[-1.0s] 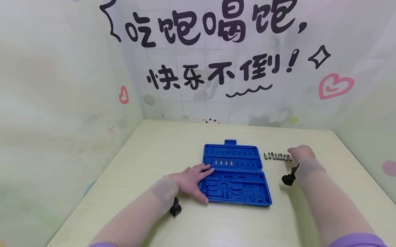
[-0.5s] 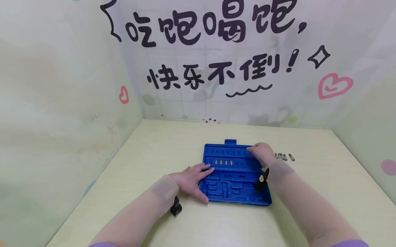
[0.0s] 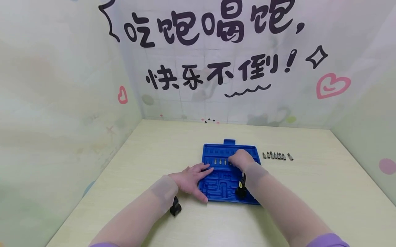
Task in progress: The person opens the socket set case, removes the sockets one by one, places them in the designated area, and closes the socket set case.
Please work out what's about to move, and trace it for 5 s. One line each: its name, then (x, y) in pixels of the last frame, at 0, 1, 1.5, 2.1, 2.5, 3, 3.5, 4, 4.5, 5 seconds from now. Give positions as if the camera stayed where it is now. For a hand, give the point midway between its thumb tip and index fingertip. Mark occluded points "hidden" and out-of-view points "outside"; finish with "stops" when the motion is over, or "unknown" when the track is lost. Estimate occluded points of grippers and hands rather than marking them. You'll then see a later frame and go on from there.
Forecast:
small silver bit socket: (230, 163) (230, 163) (236, 156) (264, 153) (285, 151) (293, 156) (292, 157) stops
right hand: (226, 161) (225, 159) (230, 152) (256, 150) (277, 149) (289, 156) unknown

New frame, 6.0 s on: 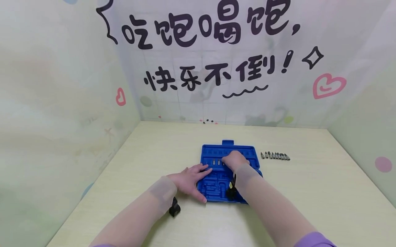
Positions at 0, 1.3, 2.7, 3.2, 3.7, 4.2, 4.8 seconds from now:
small silver bit socket: (223, 163) (224, 162) (285, 151) (291, 156) (290, 157) (289, 157) hidden
right hand: (220, 158) (218, 159) (279, 150) (289, 156) (286, 157) (286, 158) (275, 146)

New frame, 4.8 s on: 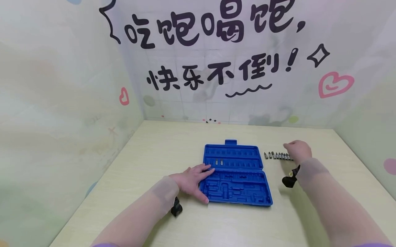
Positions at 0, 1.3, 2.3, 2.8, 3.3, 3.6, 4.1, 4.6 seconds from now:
small silver bit socket: (222, 163) (221, 162) (222, 163) (221, 163) (222, 162) (224, 159) (249, 151) (293, 153)
right hand: (279, 146) (217, 159) (218, 157) (216, 161) (217, 161) (218, 157) (244, 149) (289, 154)

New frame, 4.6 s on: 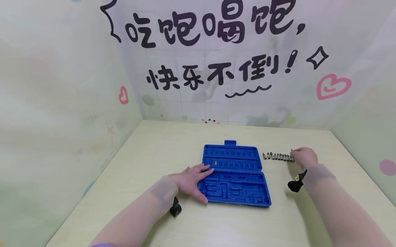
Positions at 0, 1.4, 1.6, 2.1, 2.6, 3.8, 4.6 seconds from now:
right hand: (288, 154) (290, 158) (292, 158) (282, 149) (246, 147) (212, 158) (211, 159)

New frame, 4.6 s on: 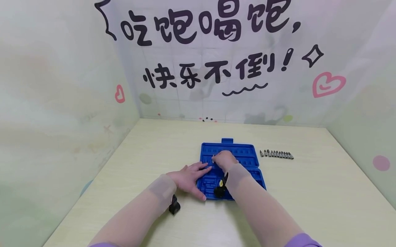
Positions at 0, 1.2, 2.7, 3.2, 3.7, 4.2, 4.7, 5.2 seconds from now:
small silver bit socket: (213, 161) (252, 148) hidden (293, 156) stops
right hand: (208, 157) (245, 145) unknown

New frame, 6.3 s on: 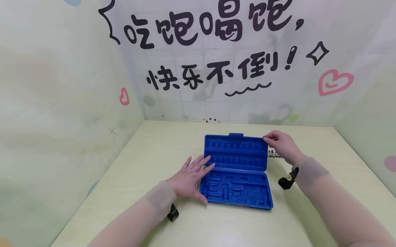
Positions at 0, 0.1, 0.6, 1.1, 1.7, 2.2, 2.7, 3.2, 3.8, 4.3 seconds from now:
blue plastic socket set case: (236, 172) (237, 172) (236, 178) (236, 183) (230, 174) stops
left hand: (206, 182) (206, 182) (205, 176) (201, 165) (199, 181) (198, 182) (199, 183) (201, 184) (216, 182) (217, 180)
right hand: (258, 138) (259, 141) (263, 156) (264, 172) (254, 183) (252, 185) (253, 185) (251, 187) (230, 182) (231, 184)

